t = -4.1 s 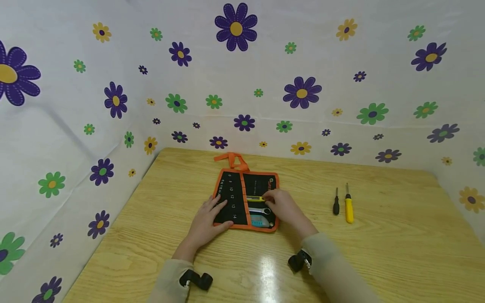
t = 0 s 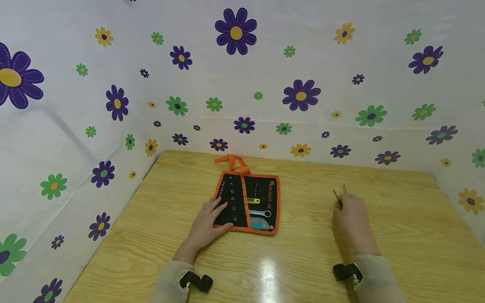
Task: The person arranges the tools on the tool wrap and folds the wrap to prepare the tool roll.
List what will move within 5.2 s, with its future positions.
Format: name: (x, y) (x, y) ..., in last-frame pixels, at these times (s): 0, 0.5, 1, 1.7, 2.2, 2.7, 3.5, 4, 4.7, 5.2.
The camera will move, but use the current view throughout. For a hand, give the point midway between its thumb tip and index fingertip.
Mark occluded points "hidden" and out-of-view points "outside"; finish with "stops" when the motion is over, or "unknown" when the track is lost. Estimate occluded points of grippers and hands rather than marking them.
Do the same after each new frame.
small black screwdriver: (339, 201) (341, 202) (332, 202) (321, 202) (317, 200) (302, 196) (274, 191) (263, 190) (257, 191) (258, 192)
right hand: (336, 202) (341, 206) (331, 206) (323, 206) (318, 203) (304, 198) (276, 193) (267, 191) (260, 190) (266, 190)

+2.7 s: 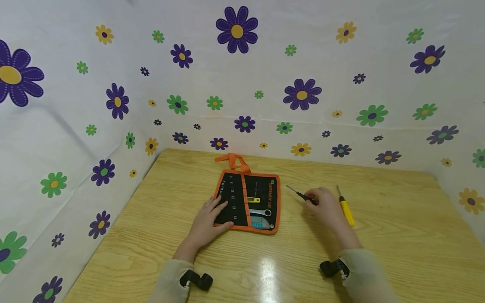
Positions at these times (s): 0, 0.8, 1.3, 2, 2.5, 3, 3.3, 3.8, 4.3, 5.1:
small black screwdriver: (302, 195) (274, 190) (264, 190) (258, 190) (258, 191) (256, 192) stops
right hand: (305, 198) (276, 192) (267, 190) (260, 189) (266, 190) (262, 191) (258, 191) (268, 194) (305, 199) (347, 205)

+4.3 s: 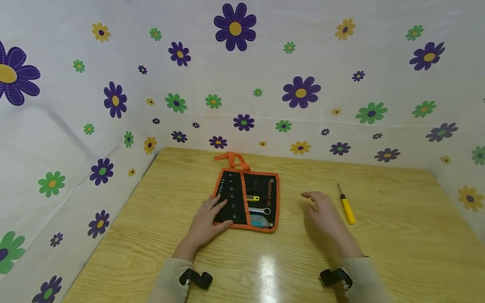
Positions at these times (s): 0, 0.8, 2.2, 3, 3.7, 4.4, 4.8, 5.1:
yellow-handled screwdriver: (347, 208) (346, 206) (282, 184) (270, 183) (261, 182) stops
right hand: (305, 198) (346, 203) (286, 184) (274, 182) (265, 182) (264, 182) (272, 183) (271, 184)

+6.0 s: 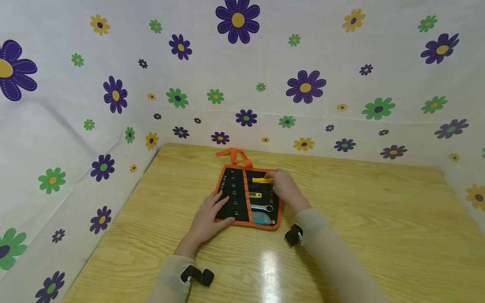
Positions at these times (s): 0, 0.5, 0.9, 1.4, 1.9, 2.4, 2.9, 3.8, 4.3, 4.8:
right hand: (269, 180) (264, 178) (261, 178) (266, 179) (263, 181) (262, 179) (262, 179) (260, 182) (255, 216) (257, 214)

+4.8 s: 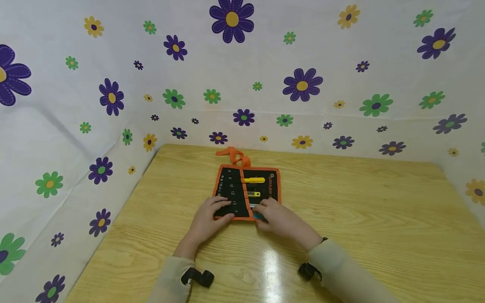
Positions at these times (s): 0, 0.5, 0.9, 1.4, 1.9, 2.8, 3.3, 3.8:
yellow-handled screwdriver: (255, 180) (255, 180) (255, 180) (255, 180) (253, 193) hidden hidden hidden
left hand: (235, 206) (232, 199) (235, 197) (235, 200) (237, 197) stops
right hand: (255, 214) (258, 201) (259, 198) (259, 202) (265, 198) (260, 199) (262, 195) unknown

